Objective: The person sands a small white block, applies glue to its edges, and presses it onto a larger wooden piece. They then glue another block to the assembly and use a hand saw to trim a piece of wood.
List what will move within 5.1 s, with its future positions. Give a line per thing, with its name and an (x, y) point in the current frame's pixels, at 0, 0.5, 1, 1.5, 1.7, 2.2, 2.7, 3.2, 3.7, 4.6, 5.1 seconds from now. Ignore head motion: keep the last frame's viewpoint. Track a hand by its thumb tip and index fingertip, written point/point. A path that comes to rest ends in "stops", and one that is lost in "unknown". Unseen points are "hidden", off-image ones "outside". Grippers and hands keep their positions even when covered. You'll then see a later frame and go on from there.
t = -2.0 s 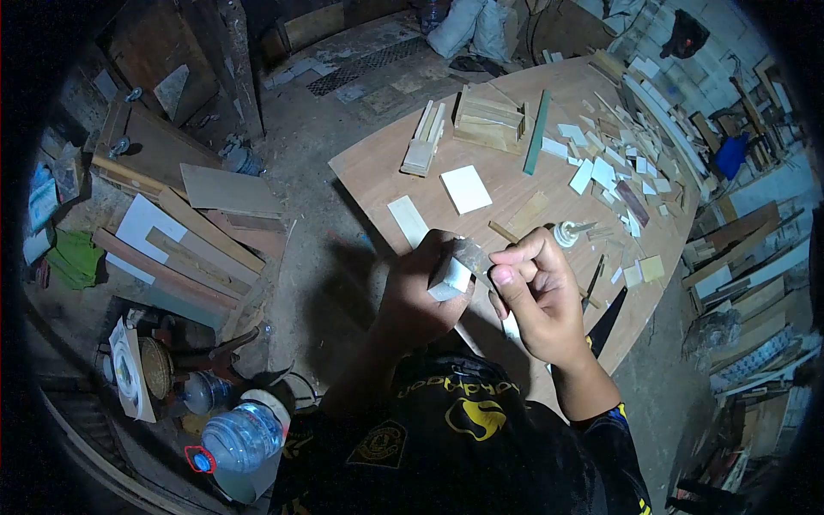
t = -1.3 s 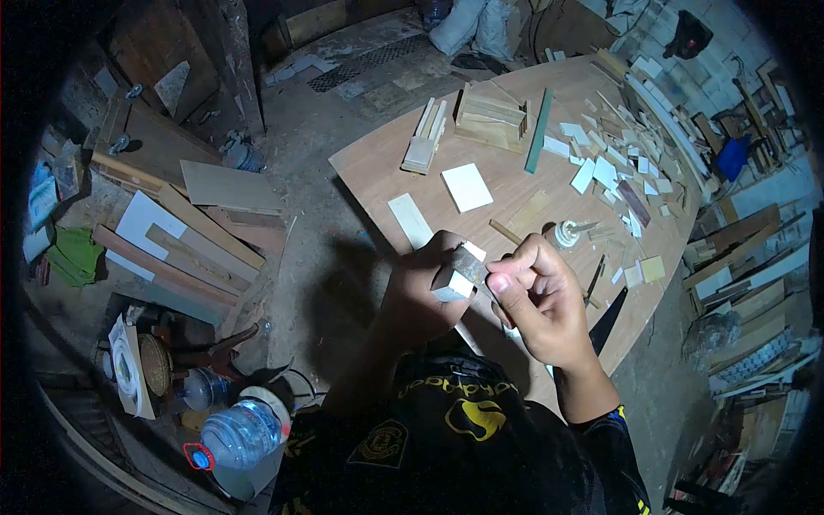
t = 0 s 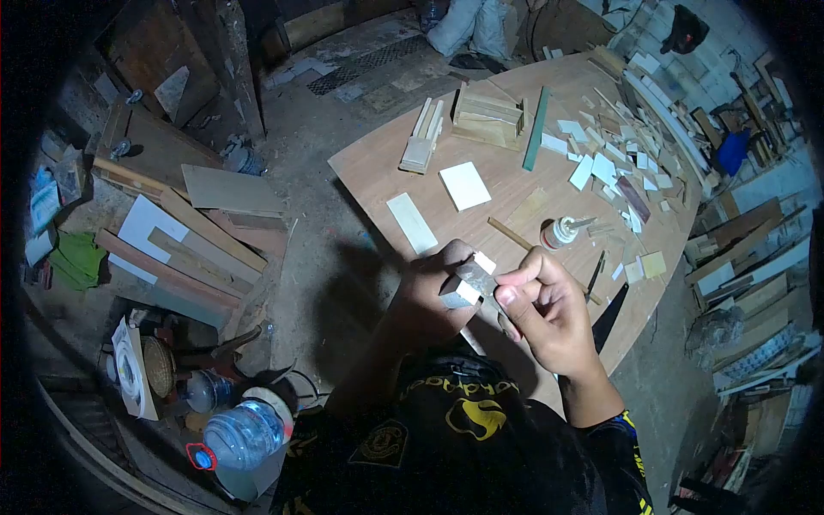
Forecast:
small white wooden block: (463, 286) (471, 295) (466, 283) (462, 280) (465, 281) (470, 286) (462, 279) (453, 269) (387, 211) (443, 262) (445, 266)
flat metal blade knife: (479, 279) (483, 284) (486, 276) (481, 273) (482, 276) (482, 273) (477, 273) (468, 261) (506, 265) (458, 249) (454, 250)
left hand: (477, 290)/(474, 278) (486, 287)/(483, 276) (476, 279)/(469, 269) (470, 280)/(466, 262) (474, 287)/(473, 263) (484, 286)/(482, 267) (470, 280)/(472, 267) (461, 268)/(460, 248) (414, 230)/(406, 219) (458, 262)/(452, 237) (460, 271)/(456, 250)
right hand: (499, 292)/(501, 288) (505, 296)/(508, 297) (503, 293)/(508, 291) (501, 288)/(503, 285) (504, 288)/(504, 285) (500, 286)/(503, 283) (493, 285)/(498, 282) (486, 273)/(491, 271) (519, 275)/(517, 260) (477, 266)/(471, 245) (475, 264)/(459, 249)

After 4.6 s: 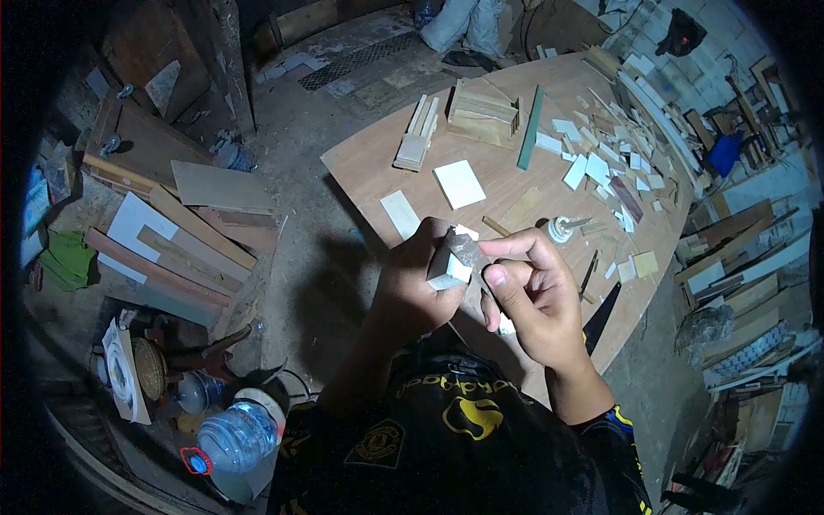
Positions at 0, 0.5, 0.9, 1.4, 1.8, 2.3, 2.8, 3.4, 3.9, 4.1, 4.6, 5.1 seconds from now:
small white wooden block: (449, 265) (451, 269) (450, 271) (451, 283) (466, 269) (461, 273) (453, 277) (443, 244) (454, 258) (449, 258) (453, 265) (459, 223)
flat metal blade knife: (470, 254) (464, 254) (461, 257) (465, 274) (490, 249) (477, 256) (466, 263) (531, 255) (475, 243) (466, 248) (470, 254) (485, 229)
left hand: (464, 265)/(459, 240) (465, 274)/(462, 252) (457, 275)/(456, 255) (464, 292)/(471, 268) (471, 279)/(470, 242) (472, 279)/(469, 253) (466, 284)/(470, 274) (450, 253)/(448, 233) (465, 254)/(464, 236) (460, 256)/(458, 240) (463, 275)/(464, 255) (455, 234)/(450, 202)
right hand: (490, 272)/(482, 250) (486, 269)/(469, 253) (486, 268)/(469, 258) (485, 280)/(468, 271) (512, 257)/(496, 243) (498, 267)/(482, 252) (485, 270)/(473, 262) (552, 258)/(537, 242) (497, 252)/(479, 238) (487, 258)/(471, 247) (492, 260)/(477, 255) (501, 238)/(487, 232)

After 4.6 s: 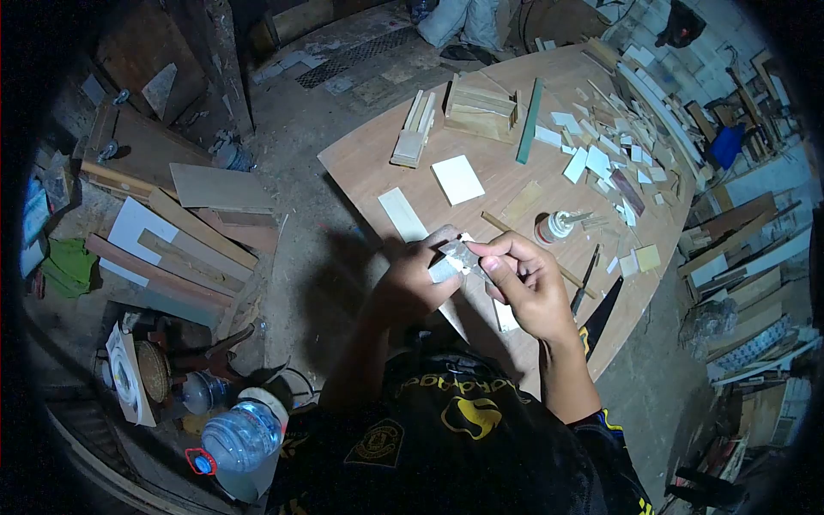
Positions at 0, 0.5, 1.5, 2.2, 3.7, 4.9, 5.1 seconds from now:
small white wooden block: (447, 265) (453, 222) (459, 255) (406, 215) (455, 264) (465, 262) (461, 258)
flat metal blade knife: (462, 255) (478, 228) (471, 238) (491, 271) (460, 249) (467, 242) (471, 245)
left hand: (458, 275)/(458, 255) (449, 233)/(443, 201) (471, 258)/(472, 232) (418, 222)/(409, 201) (466, 269)/(467, 234) (470, 264)/(472, 236) (477, 258)/(476, 225)
right hand: (484, 261)/(470, 256) (495, 237)/(481, 231) (493, 249)/(473, 224) (512, 268)/(489, 242) (480, 259)/(461, 232) (487, 255)/(468, 228) (493, 261)/(475, 233)

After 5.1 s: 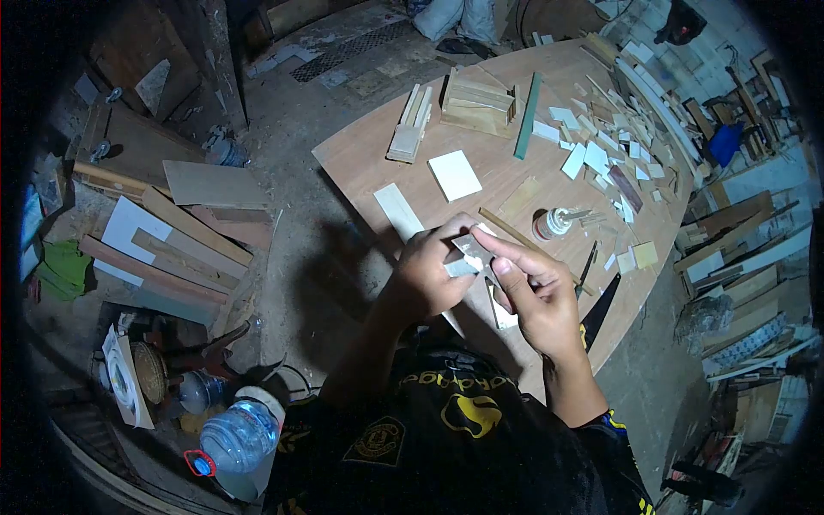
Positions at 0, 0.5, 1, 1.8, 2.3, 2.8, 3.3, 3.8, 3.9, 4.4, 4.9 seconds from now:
small white wooden block: (462, 261) (455, 245) (457, 259) (453, 247) (455, 226) (453, 228) (467, 247) (442, 219) (448, 226) (466, 263) (475, 277)
flat metal blade knife: (474, 250) (477, 250) (470, 247) (468, 237) (480, 231) (476, 236) (480, 239) (521, 266) (531, 248) (534, 248) (480, 250)
left hand: (479, 261)/(478, 227) (461, 256)/(457, 210) (466, 270)/(460, 222) (461, 254)/(451, 218) (463, 245)/(454, 197) (458, 245)/(447, 197) (468, 263)/(460, 214) (456, 237)/(434, 200) (464, 242)/(444, 205) (472, 292)/(473, 239) (483, 295)/(477, 259)
right hand: (497, 266)/(478, 237) (493, 261)/(475, 233) (485, 260)/(470, 221) (483, 253)/(468, 219) (495, 247)/(482, 215) (492, 254)/(479, 219) (496, 253)/(482, 224) (534, 276)/(535, 227) (548, 259)/(541, 221) (541, 259)/(539, 251) (507, 260)/(508, 242)

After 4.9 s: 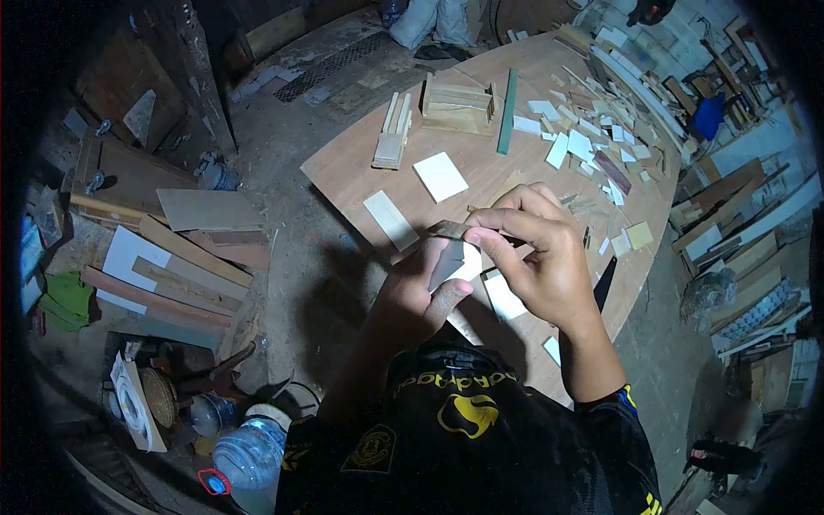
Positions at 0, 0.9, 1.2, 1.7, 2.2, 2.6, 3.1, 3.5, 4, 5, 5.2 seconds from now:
small white wooden block: (456, 263) (450, 256) (439, 242) (416, 237) (415, 258) (436, 274) (437, 288) (447, 293) (465, 285) (472, 296) (471, 300)
flat metal blade knife: (453, 232) (444, 223) (432, 262) (423, 250) (456, 253) (442, 267) (422, 277) (435, 274) (478, 239) (491, 255) (495, 254)
left hand: (465, 278)/(457, 246) (464, 276)/(453, 236) (446, 268)/(430, 228) (418, 256)/(402, 225) (442, 276)/(406, 230) (417, 263)/(433, 240) (420, 276)/(425, 256) (435, 290)/(440, 264) (452, 280)/(462, 253) (458, 291)/(473, 268) (461, 295)/(469, 274)
right hand: (481, 239)/(480, 222) (478, 233)/(473, 219) (477, 264)/(469, 253) (471, 268)/(468, 251) (480, 259)/(477, 257) (473, 273)/(466, 252) (465, 274)/(451, 261) (478, 275)/(463, 272) (492, 256)/(475, 255) (500, 277)/(486, 273) (502, 281)/(487, 276)

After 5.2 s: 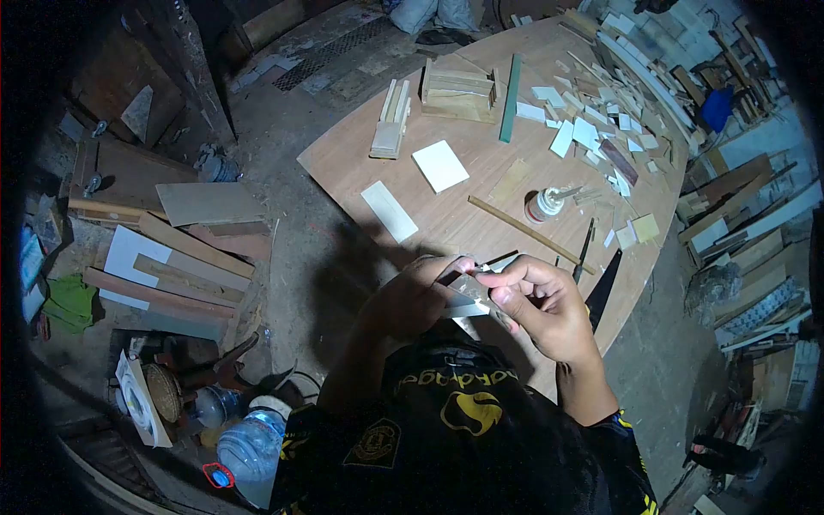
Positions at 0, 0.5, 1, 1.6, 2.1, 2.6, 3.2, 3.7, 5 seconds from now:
small white wooden block: (466, 303) (463, 304) (469, 295) (464, 269) (462, 268) (444, 305) (491, 288) (537, 289) (577, 292)
flat metal blade knife: (474, 291) (474, 289) (472, 310) (568, 278) (540, 285) (523, 330) (557, 277) (557, 277) hidden
sanding block: hidden hidden hidden hidden hidden (567, 305) (572, 299) (571, 323) (648, 269)
left hand: (455, 297)/(465, 275) (455, 305)/(468, 281) (463, 295)/(477, 271) (449, 254)/(459, 245) (464, 292)/(457, 259) (459, 290)/(450, 287) (496, 294)/(492, 294) (548, 304)/(533, 275) (576, 285)/(581, 251)
right hand: (495, 292)/(479, 285) (494, 290)/(481, 284) (494, 308)/(482, 299) (551, 291)/(561, 282) (528, 291)/(538, 283) (506, 331)/(504, 333) (553, 297)/(576, 303) (568, 307)/(559, 307) (612, 287)/(625, 269)

